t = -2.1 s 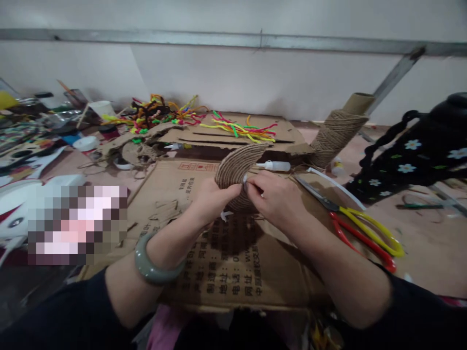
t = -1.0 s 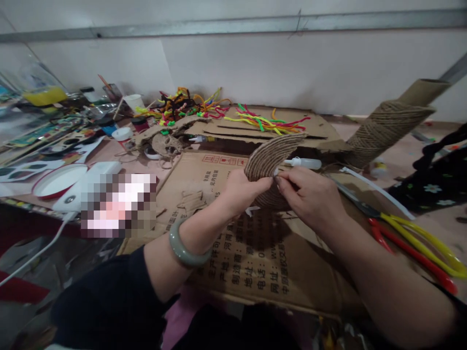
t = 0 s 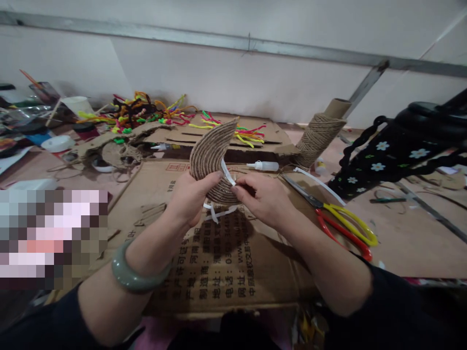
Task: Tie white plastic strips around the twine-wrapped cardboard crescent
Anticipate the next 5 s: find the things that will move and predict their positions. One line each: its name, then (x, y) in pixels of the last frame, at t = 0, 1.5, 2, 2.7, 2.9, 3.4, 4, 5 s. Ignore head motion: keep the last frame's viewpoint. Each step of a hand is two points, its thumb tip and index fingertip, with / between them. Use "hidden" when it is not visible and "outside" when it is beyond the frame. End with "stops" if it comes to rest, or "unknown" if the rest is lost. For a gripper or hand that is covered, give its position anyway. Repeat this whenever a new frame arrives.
twine-wrapped cardboard crescent: (209, 167) (214, 169) (220, 170) (222, 175) (224, 175) (230, 179) stops
white plastic strip: (228, 174) (231, 171) (237, 175) (235, 179) (236, 182) (241, 195) stops
left hand: (225, 173)/(223, 168) (231, 175)/(227, 172) (237, 182)/(234, 177) (235, 182)/(232, 178) (238, 185)/(235, 181) (238, 189)/(238, 186) stops
right hand: (235, 186)/(232, 190) (312, 242)/(304, 267) (237, 187)/(235, 188) (238, 186)/(235, 188) (240, 185)/(238, 187) (243, 185)/(237, 186) (245, 187)/(239, 191) (246, 188)/(239, 191)

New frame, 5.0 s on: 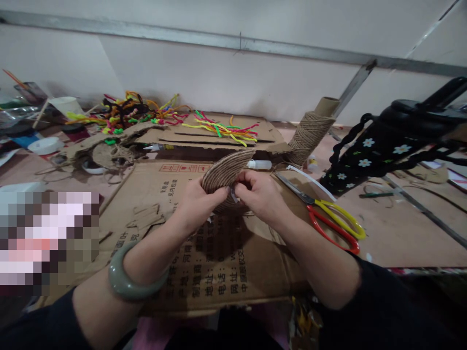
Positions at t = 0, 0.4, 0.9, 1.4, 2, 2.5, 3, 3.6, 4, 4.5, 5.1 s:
right hand: (237, 187)/(231, 190) (233, 184)/(226, 185) (237, 186)/(229, 187) (234, 185)/(226, 184) (236, 186)/(227, 185) (235, 184)/(226, 185) (233, 182)/(228, 183) (232, 184)/(233, 189) (233, 186)/(232, 190) (232, 176)/(235, 188) (231, 186)/(232, 190)

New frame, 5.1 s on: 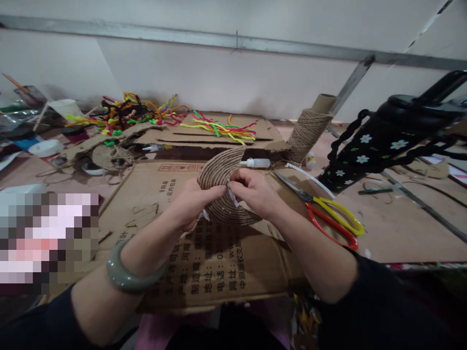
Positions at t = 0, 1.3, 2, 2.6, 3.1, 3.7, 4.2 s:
twine-wrapped cardboard crescent: (217, 178) (212, 176) (203, 174) (207, 174) (237, 190) (234, 194) (235, 189)
white plastic strip: (232, 195) (225, 182) (220, 178) (215, 160) (229, 176) (219, 199) (223, 193)
left hand: (233, 188)/(230, 184) (226, 184)/(225, 178) (218, 174)/(215, 171) (208, 164)/(207, 158) (187, 151)/(192, 158) (228, 187)/(221, 192) (225, 182)/(216, 188)
right hand: (229, 185)/(230, 189) (226, 187)/(228, 194) (226, 188)/(227, 197) (227, 176)/(229, 169) (241, 167)/(242, 161) (230, 185)/(228, 181) (229, 183)/(227, 175)

